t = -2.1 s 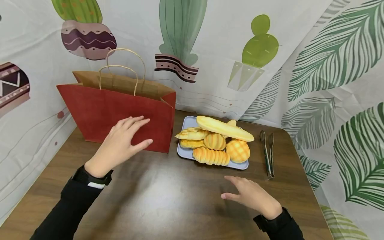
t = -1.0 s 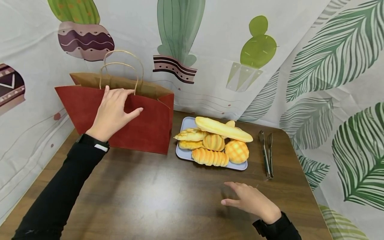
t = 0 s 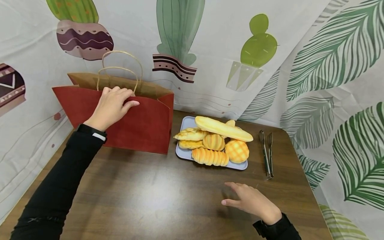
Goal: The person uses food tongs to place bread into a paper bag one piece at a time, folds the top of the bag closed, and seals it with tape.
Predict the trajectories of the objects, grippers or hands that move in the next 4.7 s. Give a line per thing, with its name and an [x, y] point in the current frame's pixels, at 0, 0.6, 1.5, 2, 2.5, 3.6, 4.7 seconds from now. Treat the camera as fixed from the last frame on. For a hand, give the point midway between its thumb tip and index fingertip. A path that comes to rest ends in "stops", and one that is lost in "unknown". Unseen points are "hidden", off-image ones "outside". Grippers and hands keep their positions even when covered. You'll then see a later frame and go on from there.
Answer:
red paper bag: [120, 115] [116, 121] [112, 143] [118, 156] [125, 167] [125, 171] [122, 169]
left hand: [133, 102] [130, 112] [126, 140] [136, 158] [145, 172] [71, 137] [66, 141]

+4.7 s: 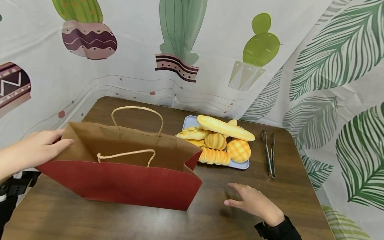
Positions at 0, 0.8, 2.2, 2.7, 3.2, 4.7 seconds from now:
metal food tongs: [270, 154] [270, 154] [269, 149] [269, 150] [273, 151] [246, 141]
left hand: [70, 138] [65, 138] [69, 138] [65, 138] [63, 138] [62, 140]
right hand: [223, 193] [234, 177] [267, 152] [267, 154] [273, 154] [251, 149]

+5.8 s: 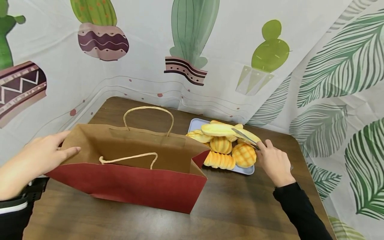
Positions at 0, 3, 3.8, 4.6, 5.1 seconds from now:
metal food tongs: [251, 141] [178, 143] [164, 152] [170, 150] [188, 146]
long pale baguette: [230, 132] [125, 137] [138, 156] [186, 171] [186, 171]
right hand: [256, 149] [197, 153] [177, 149] [178, 152] [198, 150]

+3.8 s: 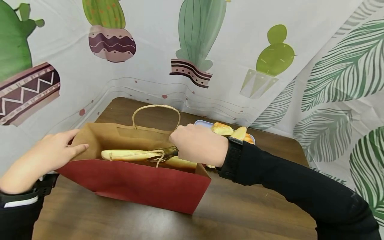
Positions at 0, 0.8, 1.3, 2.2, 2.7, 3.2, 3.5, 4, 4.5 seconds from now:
metal food tongs: [170, 152] [175, 151] [194, 146] [245, 150] [248, 160] [237, 173] [238, 177] [238, 175] [238, 172]
long pale baguette: [144, 156] [190, 171] stops
right hand: [183, 150] [183, 153] [203, 151] [250, 160] [253, 171] [242, 181] [241, 184] [241, 182] [243, 180]

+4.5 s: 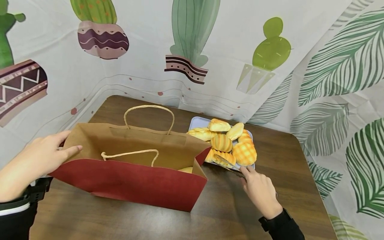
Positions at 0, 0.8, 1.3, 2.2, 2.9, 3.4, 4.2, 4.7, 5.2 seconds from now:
metal food tongs: [235, 169] [245, 162] [254, 157] [221, 157] [202, 153] [187, 150] [178, 152] [185, 148] [198, 144]
ridged spiral bread roll: [220, 158] [222, 145] [221, 135] [177, 138] [158, 138] [152, 150] [163, 167] stops
right hand: [240, 177] [250, 171] [257, 168] [237, 171] [220, 167] [203, 161] [189, 155] [193, 150] [209, 149]

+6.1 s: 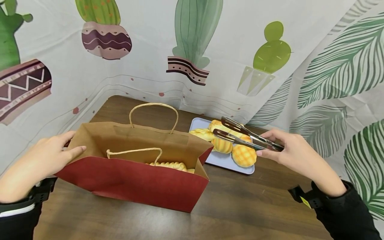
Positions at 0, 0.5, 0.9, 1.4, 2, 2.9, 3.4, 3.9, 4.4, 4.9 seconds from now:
metal food tongs: [249, 138] [245, 145] [241, 148] [242, 147] [242, 148] [255, 139] [252, 146] [224, 155] [207, 155] [191, 160]
round striped bun: [222, 145] [222, 145] [222, 145] [222, 145] [223, 144] [219, 125] [205, 127] [180, 143] [177, 154] [179, 161]
right hand: [254, 146] [251, 153] [248, 155] [247, 155] [246, 156] [259, 149] [261, 158] [243, 166] [224, 163] [208, 153]

